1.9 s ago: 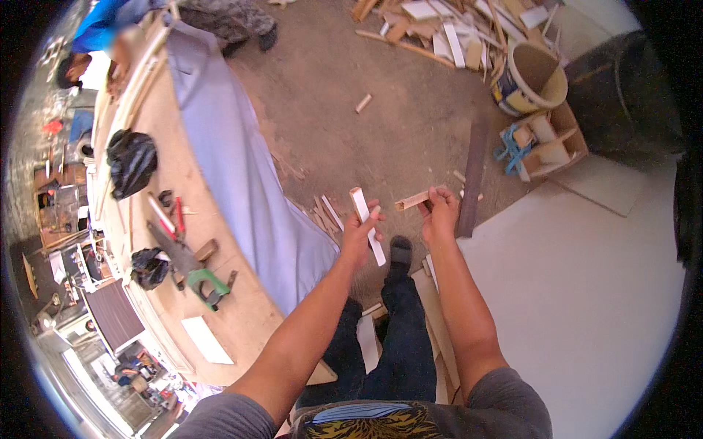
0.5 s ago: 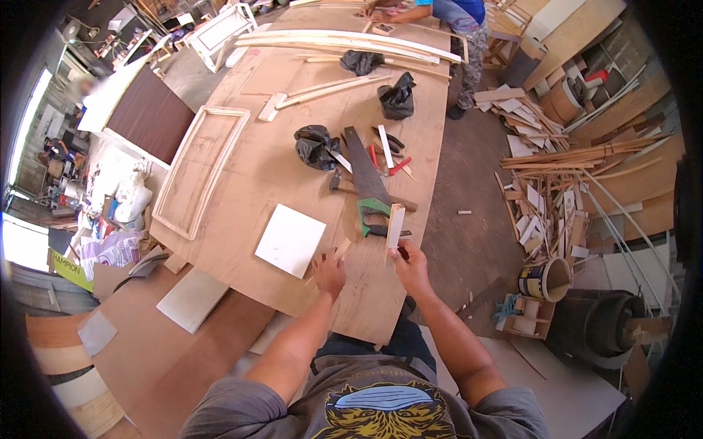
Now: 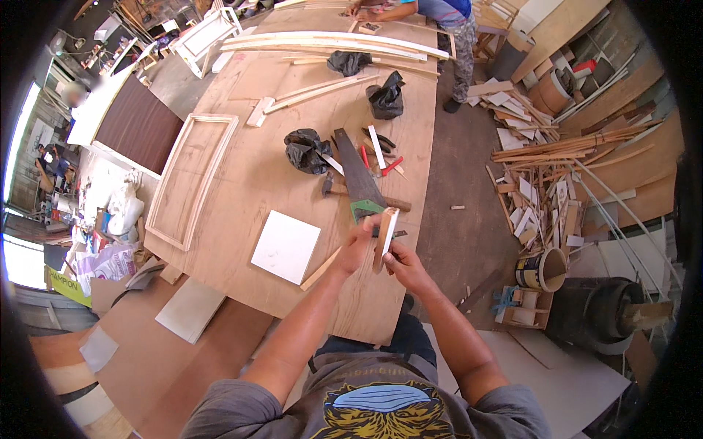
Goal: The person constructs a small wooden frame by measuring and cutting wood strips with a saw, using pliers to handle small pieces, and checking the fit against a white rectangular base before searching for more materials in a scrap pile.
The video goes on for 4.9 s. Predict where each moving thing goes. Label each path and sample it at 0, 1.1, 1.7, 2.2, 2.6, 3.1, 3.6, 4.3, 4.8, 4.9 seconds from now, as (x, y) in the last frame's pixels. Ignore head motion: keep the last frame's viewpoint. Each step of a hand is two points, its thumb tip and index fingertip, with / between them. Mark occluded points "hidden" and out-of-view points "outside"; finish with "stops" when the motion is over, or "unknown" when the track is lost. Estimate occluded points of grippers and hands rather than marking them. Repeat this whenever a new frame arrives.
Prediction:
short wood strip with white face: (386, 238) (368, 258) (387, 197) (384, 185) (386, 215) (433, 247) (522, 247) (581, 254) stops
red-handled snips: (377, 169) (382, 158) (418, 140) (404, 156) (414, 204) (461, 245) (561, 258) (601, 265) (595, 263) (592, 263)
left hand: (369, 220)/(386, 226) (362, 238)/(366, 247) (384, 178)/(385, 185) (391, 166)/(382, 172) (388, 196)/(392, 202) (437, 246)/(436, 237) (530, 247)/(523, 246) (586, 260)/(578, 256) stops
right hand: (383, 255)/(379, 251) (395, 171)/(391, 165) (418, 150)/(420, 149) (410, 170)/(411, 169) (415, 228)/(405, 196) (455, 274)/(442, 235) (542, 278)/(546, 251) (585, 281)/(591, 267) (582, 278)/(585, 267) (578, 276)/(581, 266)

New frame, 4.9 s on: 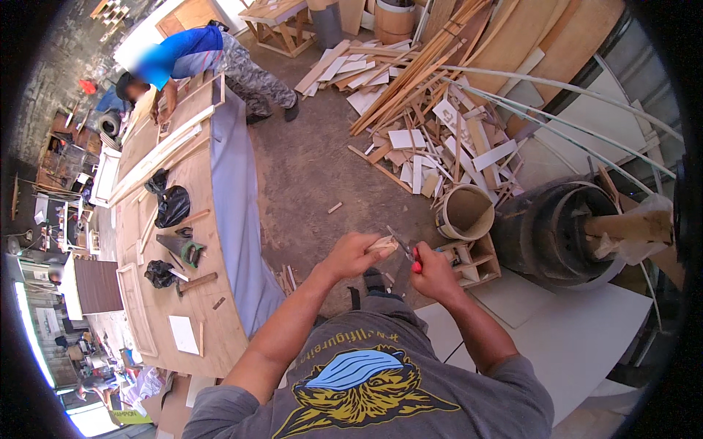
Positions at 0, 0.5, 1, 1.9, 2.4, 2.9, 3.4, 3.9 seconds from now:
short wood strip with white face: (380, 247) (367, 237) (362, 246) (333, 245) (328, 247) (291, 246) (262, 270) (257, 287)
red-handled snips: (409, 254) (398, 245) (389, 253) (375, 244) (381, 234) (336, 243) (303, 264) (304, 256)
left hand: (385, 253)/(380, 249) (376, 242)/(368, 242) (370, 252)/(363, 250) (329, 231)/(340, 259) (319, 233)/(338, 253) (294, 245)/(300, 244) (270, 273)/(270, 268) (239, 258)/(267, 260)
right hand: (413, 268)/(416, 250) (401, 267)/(408, 240) (396, 272)/(400, 254) (391, 261)/(385, 231) (390, 255)/(390, 233) (350, 263)/(347, 235) (323, 276)/(314, 256) (316, 271)/(314, 248)

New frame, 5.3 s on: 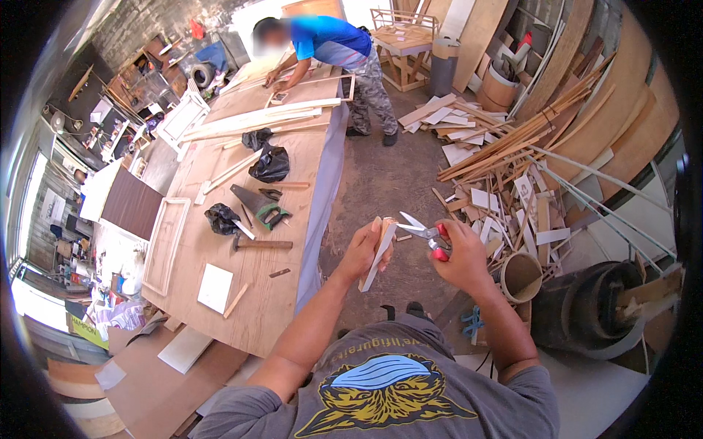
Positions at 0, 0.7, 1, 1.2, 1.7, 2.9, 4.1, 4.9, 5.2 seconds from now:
short wood strip with white face: (377, 255) (276, 271) (248, 288) (235, 287) (228, 282) (214, 282) (232, 296) stops
red-handled snips: (431, 235) (315, 250) (265, 270) (254, 267) (264, 260) (242, 269) stops
left hand: (372, 218)/(393, 236) (254, 241)/(280, 240) (228, 265)/(245, 260) (219, 271)/(233, 262) (213, 278)/(224, 273) (213, 300)/(218, 305) (232, 314)/(239, 318) (236, 320)/(243, 325) (240, 323)/(246, 327)
right hand: (435, 252)/(443, 227) (335, 261)/(342, 244) (288, 281)/(291, 257) (278, 278)/(277, 256) (279, 269)/(276, 251) (228, 266)/(224, 263) (247, 277)/(243, 275) (249, 278)/(243, 271) (267, 291)/(260, 286)

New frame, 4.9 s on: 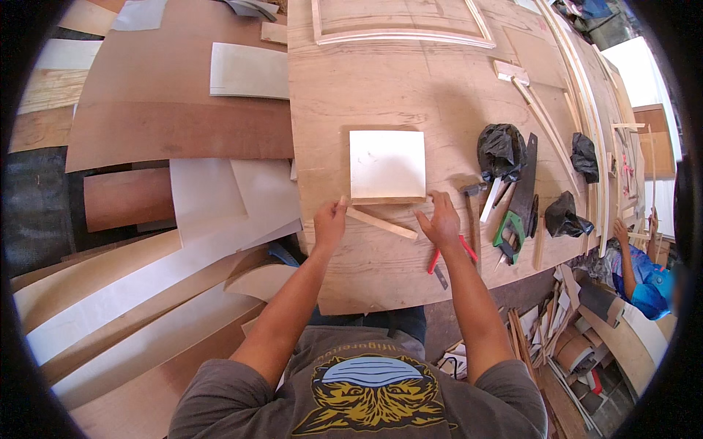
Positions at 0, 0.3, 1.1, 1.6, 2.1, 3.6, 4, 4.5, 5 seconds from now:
short wood strip with white face: (382, 224) (380, 226) (394, 168) (389, 143) (388, 135) (386, 133) (390, 134) stops
left hand: (347, 201)/(342, 207) (347, 213)/(342, 215) (354, 162)/(351, 171) (351, 143)/(348, 149) (349, 137)/(347, 143) (345, 131)/(343, 138) (334, 124)/(331, 129) (399, 123)/(387, 129) (393, 124)/(383, 128)
right hand: (421, 210)/(429, 199) (409, 240)/(413, 228) (431, 176)/(431, 168) (423, 157)/(425, 143) (420, 148)/(422, 138) (414, 144)/(418, 132) (413, 143)/(420, 131) (412, 143)/(417, 135) (412, 144)/(415, 135)

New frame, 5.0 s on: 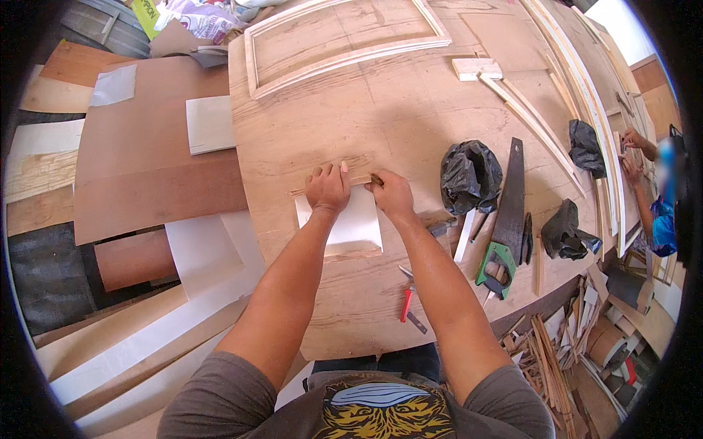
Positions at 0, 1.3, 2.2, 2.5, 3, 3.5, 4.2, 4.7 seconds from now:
short wood strip with white face: (334, 185) (329, 184) (333, 188) (331, 189) (331, 188) (347, 185) (364, 180) (343, 185)
left hand: (344, 168)/(338, 172) (341, 167)/(334, 170) (346, 170)/(341, 175) (339, 172)/(334, 179) (349, 173)/(343, 178) (364, 170)/(357, 173) (377, 170)/(371, 170) (365, 171)/(360, 174)
right hand: (369, 184)/(372, 172) (459, 200)/(459, 193) (443, 174)/(443, 175) (369, 200)/(371, 186) (369, 201)/(373, 181) (384, 195)/(389, 178) (395, 191)/(401, 175) (385, 193)/(388, 184)

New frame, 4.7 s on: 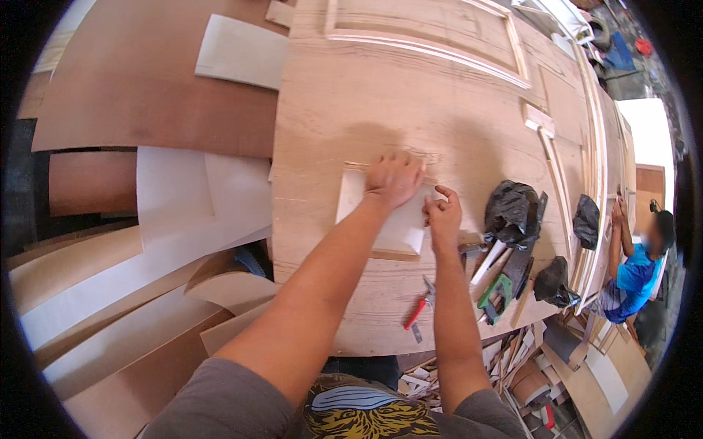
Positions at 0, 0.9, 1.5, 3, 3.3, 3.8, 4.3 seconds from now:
short wood strip with white face: (390, 173) (387, 174) (388, 174) (428, 363) (346, 371) (343, 349) (357, 391)
red-handled snips: (424, 303) (424, 303) (424, 303) (424, 303) (424, 303) (431, 280) (429, 275)
left hand: (422, 169)/(412, 169) (419, 167)/(406, 170) (418, 167)/(406, 170) (447, 334)/(431, 348) (378, 365)/(375, 357) (360, 351)/(352, 345) (372, 391)/(378, 368)
right hand: (428, 197)/(431, 189) (443, 190)/(441, 189) (437, 181)/(439, 180) (475, 360)/(460, 357) (453, 353)/(443, 344) (402, 298)/(449, 282) (423, 285)/(441, 272)

